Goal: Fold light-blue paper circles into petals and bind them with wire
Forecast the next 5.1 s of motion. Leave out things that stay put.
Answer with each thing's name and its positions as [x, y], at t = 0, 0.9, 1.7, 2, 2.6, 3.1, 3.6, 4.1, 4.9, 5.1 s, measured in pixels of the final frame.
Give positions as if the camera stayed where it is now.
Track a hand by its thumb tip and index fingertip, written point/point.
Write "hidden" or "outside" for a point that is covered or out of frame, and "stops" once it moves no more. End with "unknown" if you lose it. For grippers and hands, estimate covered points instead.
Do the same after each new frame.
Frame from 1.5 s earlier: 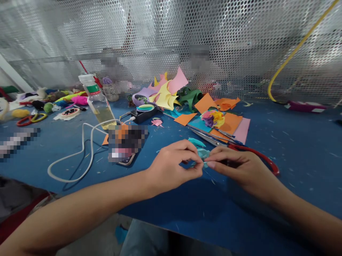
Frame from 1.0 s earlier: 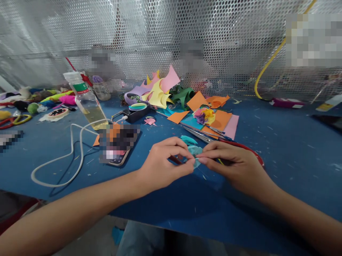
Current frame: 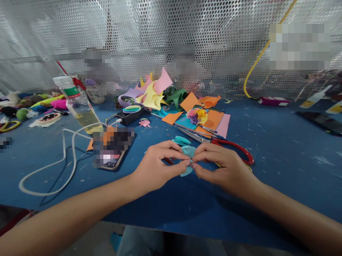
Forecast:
light-blue paper circle: [188, 167] [189, 172] [192, 173] [193, 171] [194, 174] [194, 174] [193, 173] [192, 172] [191, 169] [193, 167]
left hand: [190, 163]/[192, 162] [190, 165]/[193, 165] [193, 172]/[196, 170] [193, 171]/[195, 169] [191, 168]/[193, 169] [194, 175]/[191, 174] [192, 169]/[194, 168] [194, 168]/[192, 168] [189, 162]/[192, 163] [191, 163]/[191, 162]
right hand: [193, 163]/[192, 167] [195, 166]/[192, 172] [197, 169]/[197, 176] [198, 169]/[196, 174] [200, 168]/[202, 173] [200, 168]/[200, 174] [198, 167]/[197, 173] [197, 167]/[195, 171] [198, 164]/[196, 168] [198, 162]/[197, 166]

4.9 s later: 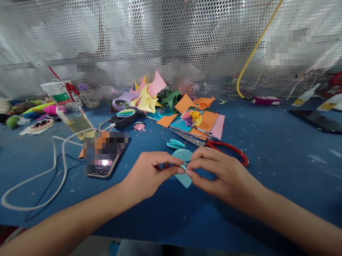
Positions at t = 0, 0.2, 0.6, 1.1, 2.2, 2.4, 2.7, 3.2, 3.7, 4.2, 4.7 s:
light-blue paper circle: [184, 176] [186, 174] [182, 175] [182, 174] [185, 190] [184, 187] [184, 188] [184, 188] [185, 189] [185, 186] [184, 181]
left hand: [182, 169]/[185, 169] [184, 170]/[184, 169] [184, 179]/[180, 176] [183, 175]/[182, 176] [188, 184]/[180, 173] [186, 180]/[180, 175] [184, 186]/[180, 180] [184, 184]/[184, 180] [184, 185]/[185, 184] [185, 185]/[184, 184] [182, 173]/[181, 176]
right hand: [190, 170]/[189, 175] [191, 168]/[189, 173] [187, 174]/[185, 180] [186, 175]/[184, 177] [184, 173]/[176, 165] [184, 174]/[180, 172] [186, 175]/[183, 178] [186, 177]/[186, 180] [189, 179]/[188, 183] [189, 177]/[186, 178] [190, 170]/[187, 171]

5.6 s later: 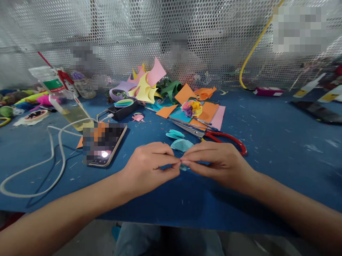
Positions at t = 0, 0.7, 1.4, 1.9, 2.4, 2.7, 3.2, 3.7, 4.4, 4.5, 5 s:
left hand: [180, 162]/[180, 167] [182, 159]/[186, 158] [182, 159]/[185, 157] [183, 161]/[181, 162] [181, 163]/[174, 164] [182, 159]/[182, 155] [181, 159]/[181, 154] [182, 163]/[182, 165] [179, 154]/[182, 147] [180, 155]/[182, 147] [178, 156]/[185, 148]
right hand: [187, 163]/[182, 165] [187, 158]/[186, 161] [188, 158]/[187, 160] [187, 161]/[185, 165] [186, 161]/[185, 169] [187, 159]/[187, 165] stops

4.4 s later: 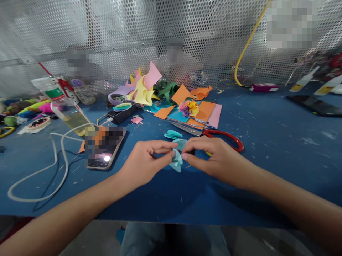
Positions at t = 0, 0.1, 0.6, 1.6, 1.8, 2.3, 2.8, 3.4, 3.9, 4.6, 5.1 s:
light-blue paper circle: [176, 161] [176, 161] [178, 161] [179, 161] [178, 165] [179, 165] [177, 167] [179, 156] [181, 155] [181, 152] [179, 163]
left hand: [176, 154]/[179, 147] [177, 155]/[179, 147] [175, 155]/[181, 147] [176, 158]/[180, 157] [176, 161]/[176, 161] [178, 163]/[174, 160] [183, 171]/[174, 165] [179, 161]/[169, 157] [178, 162]/[181, 158] [175, 156]/[181, 152] [178, 164]/[178, 166]
right hand: [183, 156]/[184, 161] [184, 157]/[184, 162] [181, 158]/[182, 163] [183, 159]/[182, 162] [182, 163]/[181, 166] [182, 162]/[181, 164] [179, 166]/[179, 170] [186, 158]/[177, 151] [185, 157]/[184, 156] [185, 152]/[186, 156] [184, 160]/[183, 167]

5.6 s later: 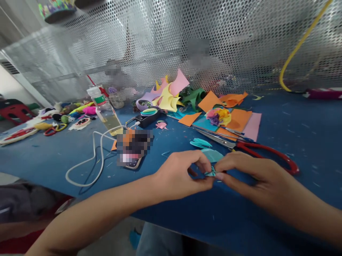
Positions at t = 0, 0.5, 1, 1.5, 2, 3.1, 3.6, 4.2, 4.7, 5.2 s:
light-blue paper circle: [212, 173] [212, 162] [209, 161] [208, 158] [208, 179] [204, 183] [205, 182] [207, 173] [214, 161] [215, 164]
left hand: [212, 181]/[209, 173] [211, 169]/[204, 156] [210, 168]/[205, 157] [208, 164]/[201, 146] [209, 173]/[203, 179] [203, 176]/[204, 180] [203, 176]/[201, 181] [204, 167]/[205, 167] [212, 162]/[213, 162] [214, 165]/[217, 168]
right hand: [217, 175]/[217, 178] [212, 168]/[212, 168] [213, 165]/[212, 169] [214, 169]/[209, 156] [211, 172]/[209, 173] [213, 178]/[209, 182] [219, 183]/[218, 188] [214, 169]/[211, 171] [222, 163]/[214, 164] [222, 168]/[215, 169]

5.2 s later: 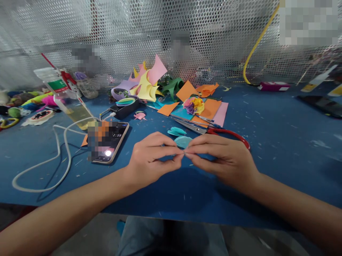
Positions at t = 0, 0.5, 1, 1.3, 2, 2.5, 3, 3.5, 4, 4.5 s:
left hand: [183, 152]/[185, 155] [181, 148]/[182, 151] [179, 147]/[179, 147] [179, 146]/[180, 147] [183, 152]/[185, 152] [185, 155]/[185, 154] [183, 153]/[190, 151] [182, 149]/[184, 148] [183, 152]/[181, 152] [182, 150]/[173, 148]
right hand: [190, 155]/[184, 156] [193, 149]/[185, 151] [190, 145]/[189, 145] [189, 147]/[190, 146] [188, 151]/[188, 155] [187, 152]/[186, 156] [187, 152]/[188, 156] [189, 148]/[187, 152] [187, 151]/[185, 154] [189, 149]/[188, 153]

